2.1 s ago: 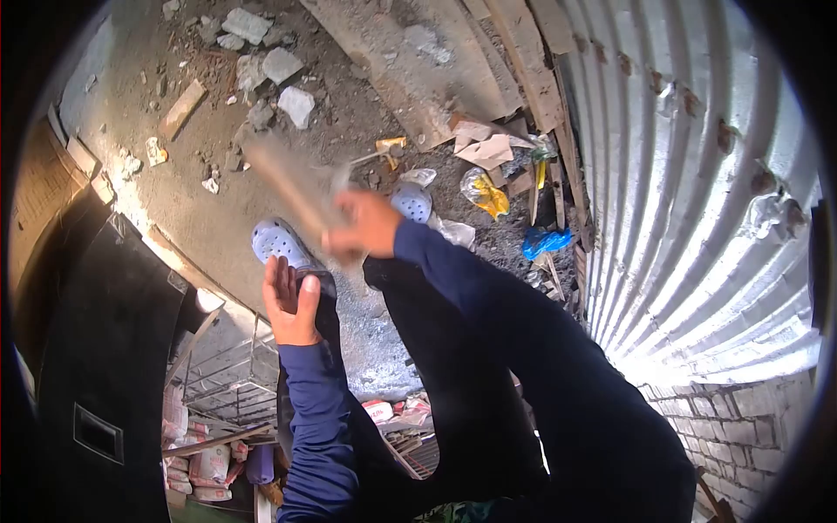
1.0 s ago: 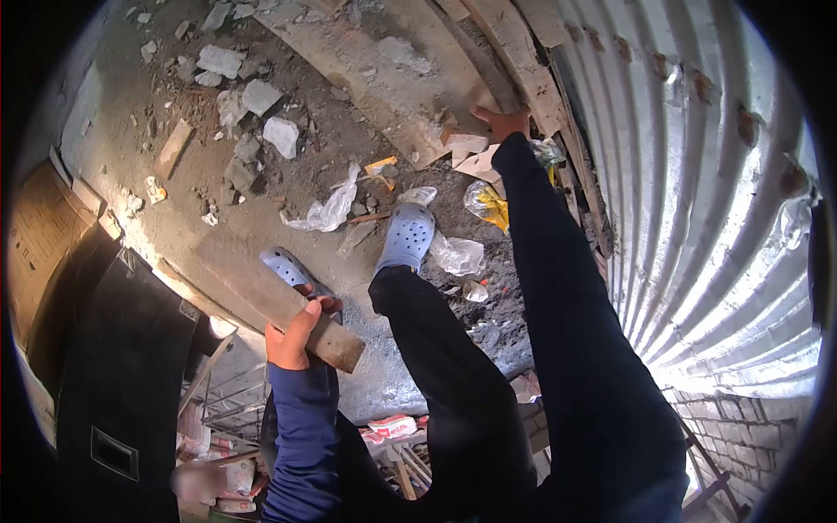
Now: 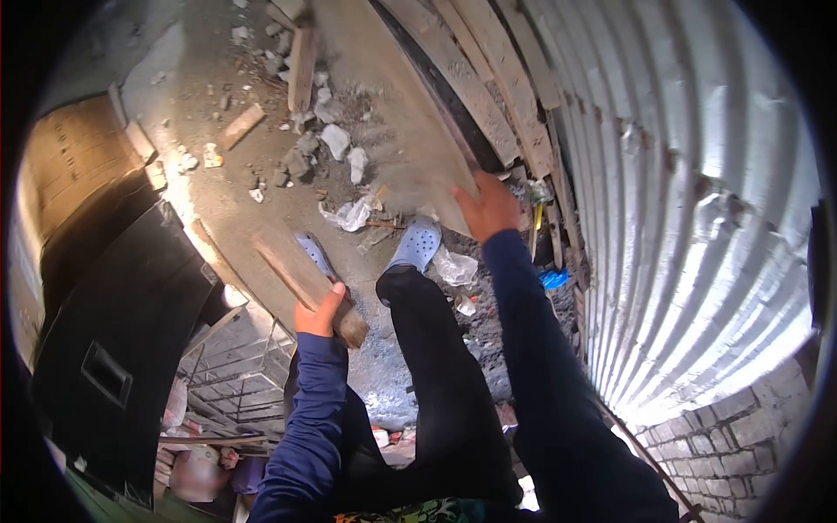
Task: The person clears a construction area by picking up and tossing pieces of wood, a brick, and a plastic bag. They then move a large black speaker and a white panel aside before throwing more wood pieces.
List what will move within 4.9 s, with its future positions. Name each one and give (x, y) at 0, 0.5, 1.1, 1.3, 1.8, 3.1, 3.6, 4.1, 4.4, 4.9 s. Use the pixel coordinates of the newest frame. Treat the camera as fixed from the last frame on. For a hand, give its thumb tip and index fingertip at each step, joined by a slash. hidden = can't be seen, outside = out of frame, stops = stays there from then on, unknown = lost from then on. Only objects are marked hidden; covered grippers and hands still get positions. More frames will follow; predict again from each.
short flat wooden plank: (303, 281) (203, 517) outside outside outside hidden hidden hidden hidden hidden
wide plywood board: (399, 111) (507, 457) hidden hidden hidden hidden hidden hidden hidden hidden
left hand: (338, 291)/(332, 284) outside/(244, 520) outside outside outside unknown
right hand: (459, 190)/(480, 177) outside/(606, 514) unknown

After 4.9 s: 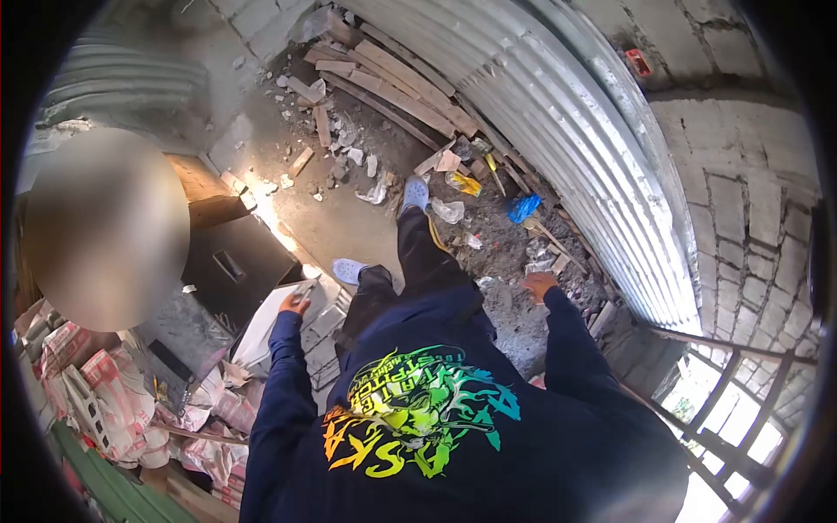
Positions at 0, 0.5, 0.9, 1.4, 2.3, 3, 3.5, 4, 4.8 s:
short pale wooden block: (322, 126) (322, 126) (322, 126) (322, 126) (350, 155) (218, 428) outside outside outside
pointed wood scrap: (434, 158) (434, 158) (443, 159) (407, 130) (478, 184) (310, 302) (238, 414) hidden hidden
long dark wooden beam: (382, 110) (382, 110) (382, 110) (382, 110) (417, 142) (178, 441) outside outside (52, 359)
left hand: (307, 297)/(300, 291) (367, 196)/(365, 196) (391, 168)/(390, 167) (374, 156)/(369, 155) (359, 166)/(360, 168) (216, 424)/(200, 399) outside outside outside
right hand: (518, 280)/(519, 274) (441, 166)/(447, 173) (429, 160)/(432, 165) (413, 139)/(420, 128) (481, 198)/(476, 186) (336, 277)/(297, 273) (248, 417)/(242, 396) (124, 426)/(120, 430) unknown

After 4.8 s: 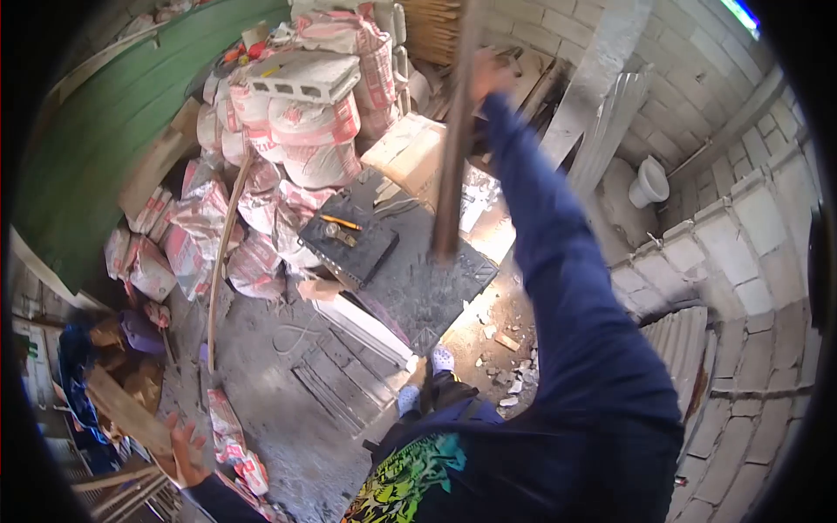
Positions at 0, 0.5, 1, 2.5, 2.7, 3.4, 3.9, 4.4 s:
short pale wooden block: (131, 413) (228, 375) (455, 155) hidden hidden hidden hidden hidden
long dark wooden beam: (460, 118) (531, 79) (531, 79) hidden hidden hidden hidden hidden
left hand: (174, 430)/(153, 418) (266, 407)/(231, 400) (300, 403)/(277, 380) (434, 436)/(434, 421) (429, 439)/(422, 428) (511, 403)/(510, 392) (510, 439)/(507, 435) (519, 446)/(516, 442)
right hand: (468, 70)/(477, 82) (374, 319)/(370, 295) (473, 163)/(470, 152) outside outside (521, 508)/(526, 508) (542, 444)/(538, 451) (540, 439)/(554, 443)

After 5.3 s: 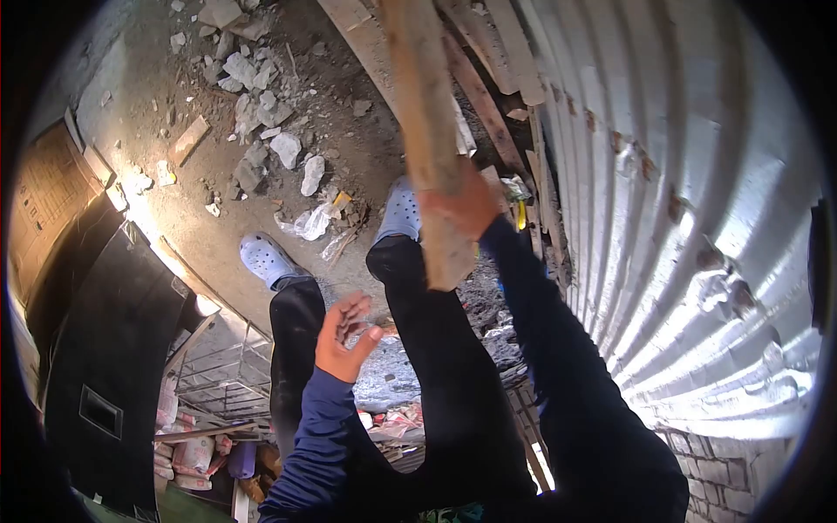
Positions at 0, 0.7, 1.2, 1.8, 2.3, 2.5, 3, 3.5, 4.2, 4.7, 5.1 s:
long pale rough plank: (425, 111) (182, 395) (190, 342) (150, 406) hidden hidden outside outside hidden hidden hidden
narrow brown wooden slat: hidden outside (355, 0) hidden (405, 424) outside hidden hidden hidden hidden hidden
left hand: (375, 333)/(357, 299) outside/(210, 504) (188, 517)/(185, 503) (192, 516)/(195, 497) outside/(229, 503) outside/(231, 512) outside outside outside outside unknown
right hand: (420, 200)/(453, 161) (299, 337)/(317, 283) (394, 77)/(418, 55) (353, 27)/outside (481, 380)/(470, 363) (467, 488)/(476, 467) outside unknown

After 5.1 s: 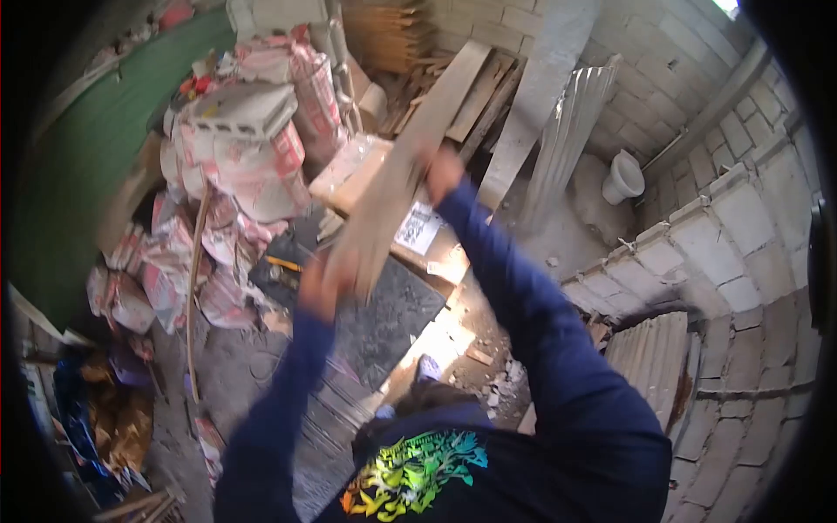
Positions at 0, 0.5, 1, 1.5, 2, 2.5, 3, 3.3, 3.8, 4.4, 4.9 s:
bundle of long wooden planks: (549, 392) (549, 392) (549, 392) (549, 392) (549, 392) (549, 392) (546, 412) (543, 416) (545, 416) (447, 395) (473, 401)
flat brown wooden board: (570, 426) (570, 426) (570, 426) (570, 426) (570, 426) (570, 426) (570, 426) (570, 426) (570, 426) (576, 416) (579, 407)
left hand: (343, 270)/(337, 254) (418, 392)/(429, 366) (421, 455)/(429, 446) (395, 444)/(408, 426) (466, 456)/(462, 449) (486, 475)/(484, 469) (484, 470)/(482, 463) (484, 469)/(483, 462) (498, 448)/(491, 442) (417, 437)/(416, 426) (473, 424)/(463, 420)
right hand: (417, 162)/(423, 159) (515, 414)/(530, 405) outside/(479, 519) outside (516, 485)/(530, 485) (511, 442)/(534, 439) (517, 440)/(532, 441) (524, 444)/(522, 445) (520, 448)/(518, 451) (564, 446)/(554, 446) (563, 432)/(557, 428)

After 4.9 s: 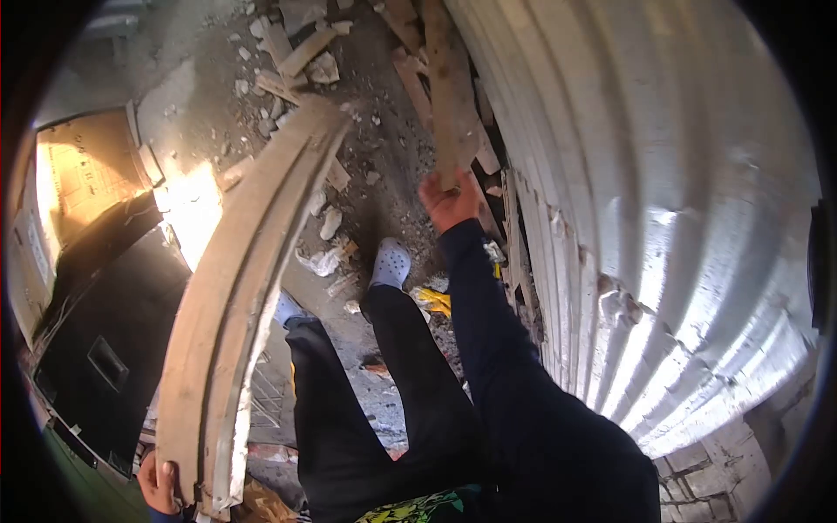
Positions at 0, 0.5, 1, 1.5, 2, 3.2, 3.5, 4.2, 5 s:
bundle of long wooden planks: (235, 288) (186, 394) outside outside outside outside outside hidden hidden
flat brown wooden board: (447, 92) (432, 131) (410, 434) (430, 400) (406, 395) hidden hidden hidden hidden
left hand: (160, 465)/(159, 455) (182, 483)/(165, 461) outside outside outside outside outside outside unknown
right hand: (465, 167)/(448, 167) (490, 230)/(454, 232) (460, 429)/(450, 427) (442, 414)/(475, 393) (421, 409)/(441, 391) unknown

